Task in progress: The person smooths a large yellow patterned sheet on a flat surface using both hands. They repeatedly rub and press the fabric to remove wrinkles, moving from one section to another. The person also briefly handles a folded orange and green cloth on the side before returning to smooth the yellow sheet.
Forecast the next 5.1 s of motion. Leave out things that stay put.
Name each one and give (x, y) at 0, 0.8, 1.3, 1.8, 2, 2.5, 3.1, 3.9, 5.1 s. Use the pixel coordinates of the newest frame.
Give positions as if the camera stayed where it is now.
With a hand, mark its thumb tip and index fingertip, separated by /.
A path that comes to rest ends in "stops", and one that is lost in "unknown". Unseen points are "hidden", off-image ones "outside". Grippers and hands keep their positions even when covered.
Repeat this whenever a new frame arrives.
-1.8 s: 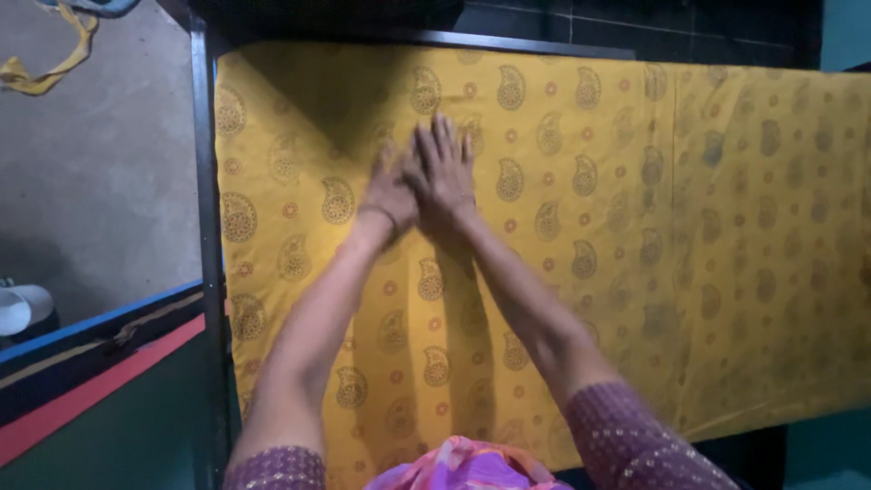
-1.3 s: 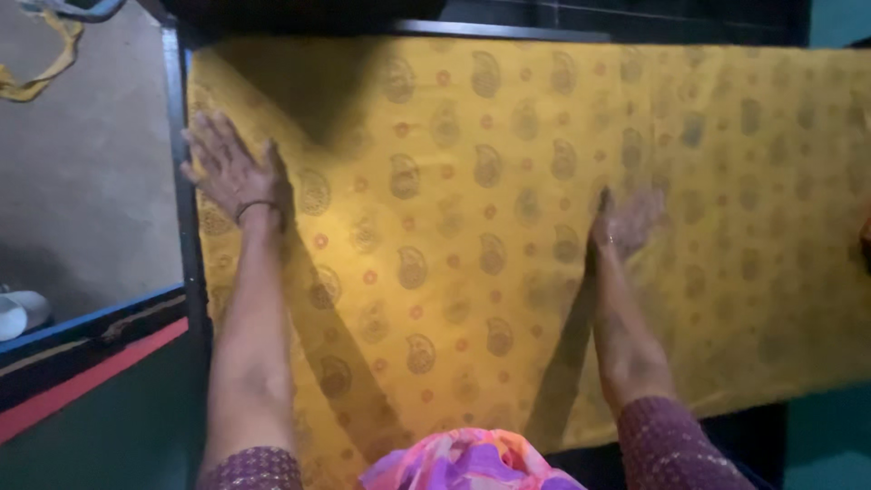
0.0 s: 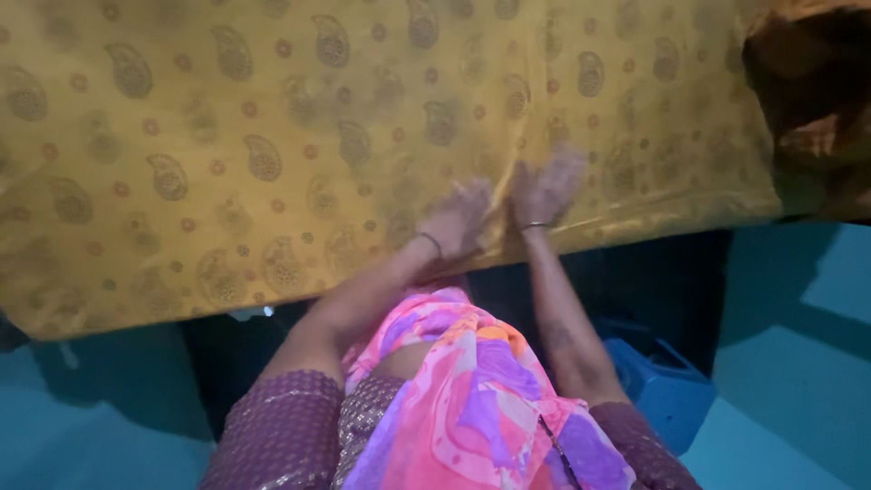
left hand: (468, 233)/(468, 196) (356, 180)/(318, 142) (452, 263)/(470, 240) (473, 185)/(439, 159) (546, 181)/(540, 147) (380, 157)/(327, 150) (495, 45)/outside (485, 27)/outside outside
right hand: (520, 167)/(563, 149) (591, 216)/(637, 221) (459, 199)/(480, 153) (640, 156)/(680, 143) (541, 161)/(566, 119) (652, 120)/(707, 99) (489, 49)/outside (519, 49)/(539, 6) outside

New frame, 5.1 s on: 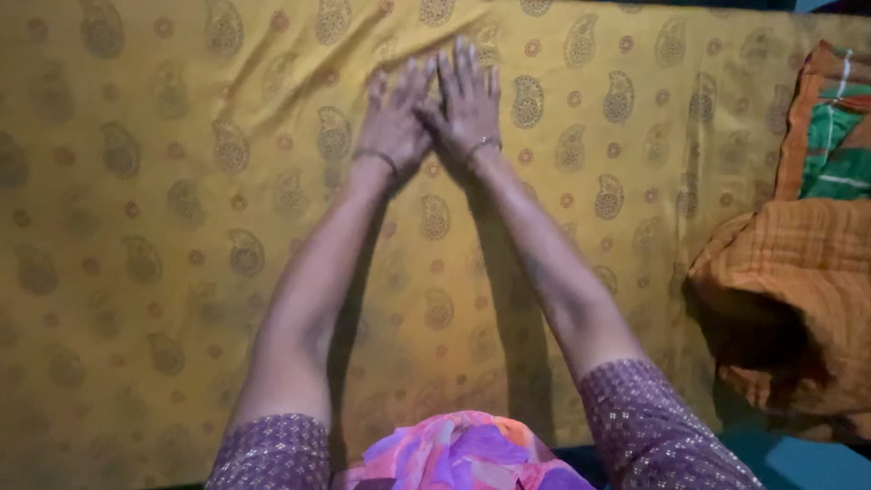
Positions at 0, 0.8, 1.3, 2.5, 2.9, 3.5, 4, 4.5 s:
left hand: (438, 121)/(445, 81) (367, 121)/(310, 74) (341, 38)/outside (264, 227)/(199, 221) (332, 312)/(275, 301) (297, 372)/(243, 376) (481, 392)/(468, 354) (341, 429)/(290, 420)
right hand: (412, 98)/(441, 46) (589, 140)/(650, 137) (527, 36)/(581, 1) (646, 245)/(693, 257) (587, 329)/(624, 329) (633, 360)/(688, 367) (484, 393)/(515, 353) (633, 424)/(681, 436)

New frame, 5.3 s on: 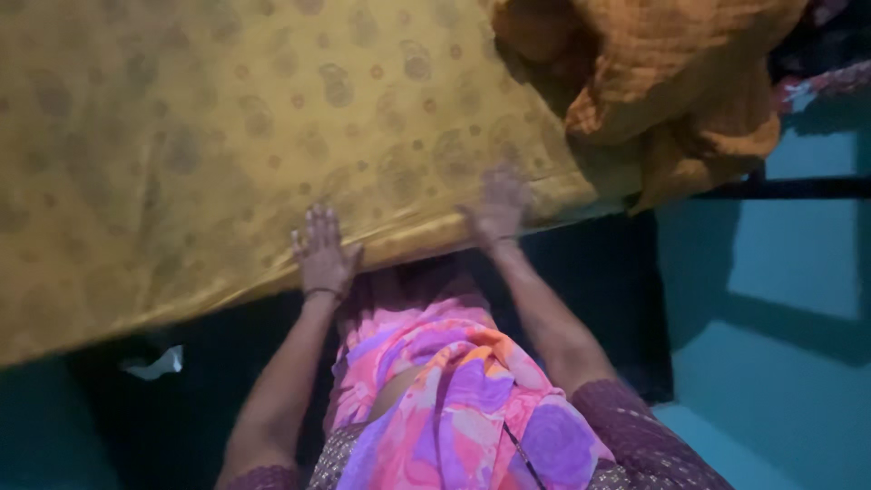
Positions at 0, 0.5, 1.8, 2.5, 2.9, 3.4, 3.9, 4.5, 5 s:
orange and green cloth: (653, 75) (653, 75) (633, 35) (738, 8) (675, 22) (677, 42) outside stops
left hand: (360, 245)/(328, 210) (439, 173)/(405, 146) (427, 114)/(379, 76) (540, 17)/(490, 2) outside (651, 20)/(642, 34) (535, 11)/outside (544, 5)/outside outside
right hand: (460, 208)/(491, 167) (549, 194)/(571, 164) (611, 65)/(586, 66) outside/(862, 53) (700, 137)/(703, 152) (676, 165)/(666, 167) (763, 10)/(737, 5) (540, 8)/outside outside

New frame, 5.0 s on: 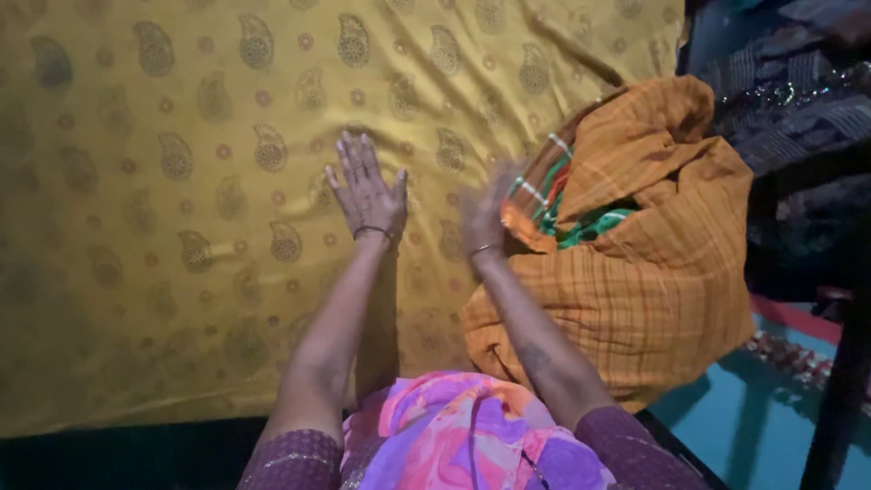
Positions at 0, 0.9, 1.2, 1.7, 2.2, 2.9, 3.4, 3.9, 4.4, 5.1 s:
orange and green cloth: (619, 245) (619, 245) (619, 245) (619, 245) (616, 261) (613, 275) (853, 484) (794, 411) (795, 425) (770, 404)
left hand: (403, 172)/(362, 137) (388, 140)/(372, 98) (386, 141)/(370, 102) (388, 141)/(374, 99) (438, 172)/(397, 130) (568, 401)/(586, 362) outside outside (713, 405)/(742, 351) (541, 320)/(539, 288)
right hand: (464, 191)/(505, 165) (392, 136)/(409, 79) (453, 47)/outside (458, 147)/(493, 112) (602, 215)/(661, 185) (654, 378)/(657, 362) outside outside outside outside

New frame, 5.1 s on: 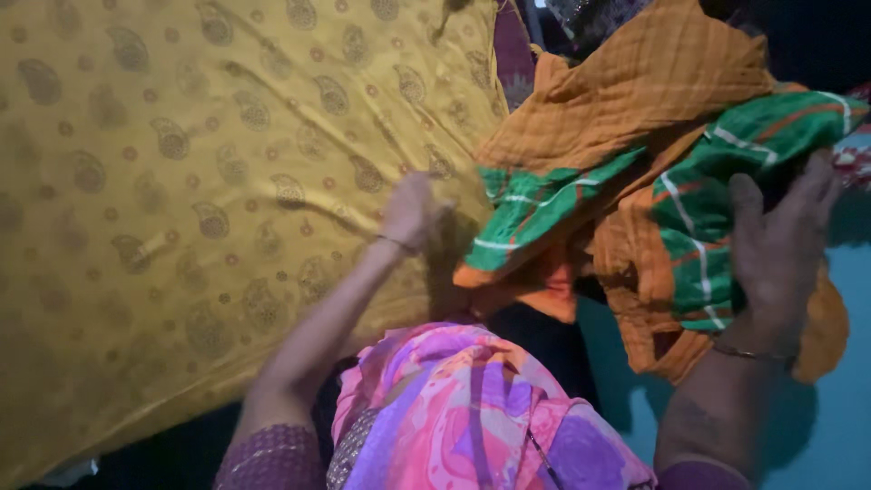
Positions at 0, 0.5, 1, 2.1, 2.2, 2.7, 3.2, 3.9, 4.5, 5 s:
orange and green cloth: (653, 191) (640, 187) (651, 182) (639, 173) stops
left hand: (446, 201)/(435, 174) (329, 186)/(301, 171) (356, 191)/(332, 174) (254, 180)/(204, 173) (266, 179)/(211, 178) (397, 173)/(396, 145) (282, 102)/(229, 86) (282, 109)/(236, 89) (272, 116)/(242, 94) (276, 109)/(240, 82)
right hand: (736, 185)/(819, 157) (739, 161)/(758, 179) (542, 218)/(548, 221) (502, 186)/(507, 177) (470, 164)/(474, 156) (468, 114)/(496, 80) (485, 104)/(499, 94) (526, 62)/(533, 61) (276, 139)/(265, 80) outside

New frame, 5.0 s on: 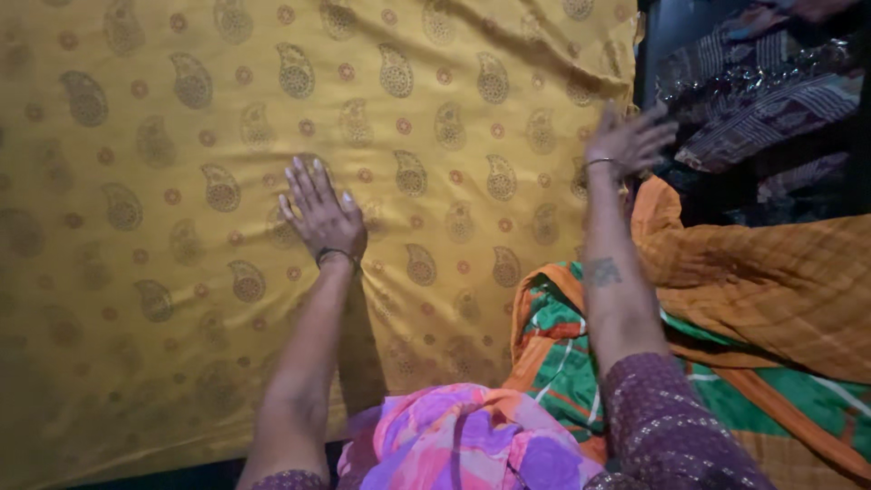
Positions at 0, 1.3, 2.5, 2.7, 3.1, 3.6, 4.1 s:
left hand: (346, 197)/(314, 161) (357, 196)/(324, 156) (373, 218)/(337, 185) (427, 251)/(394, 217) (487, 387)/(498, 360) (355, 296)/(304, 283) (489, 434)/(504, 402)
right hand: (594, 97)/(658, 94) (426, 207)/(462, 167) (410, 319)/(423, 272) (511, 268)/(554, 245) (518, 319)/(556, 298) (456, 315)/(480, 279) (543, 346)/(561, 333)

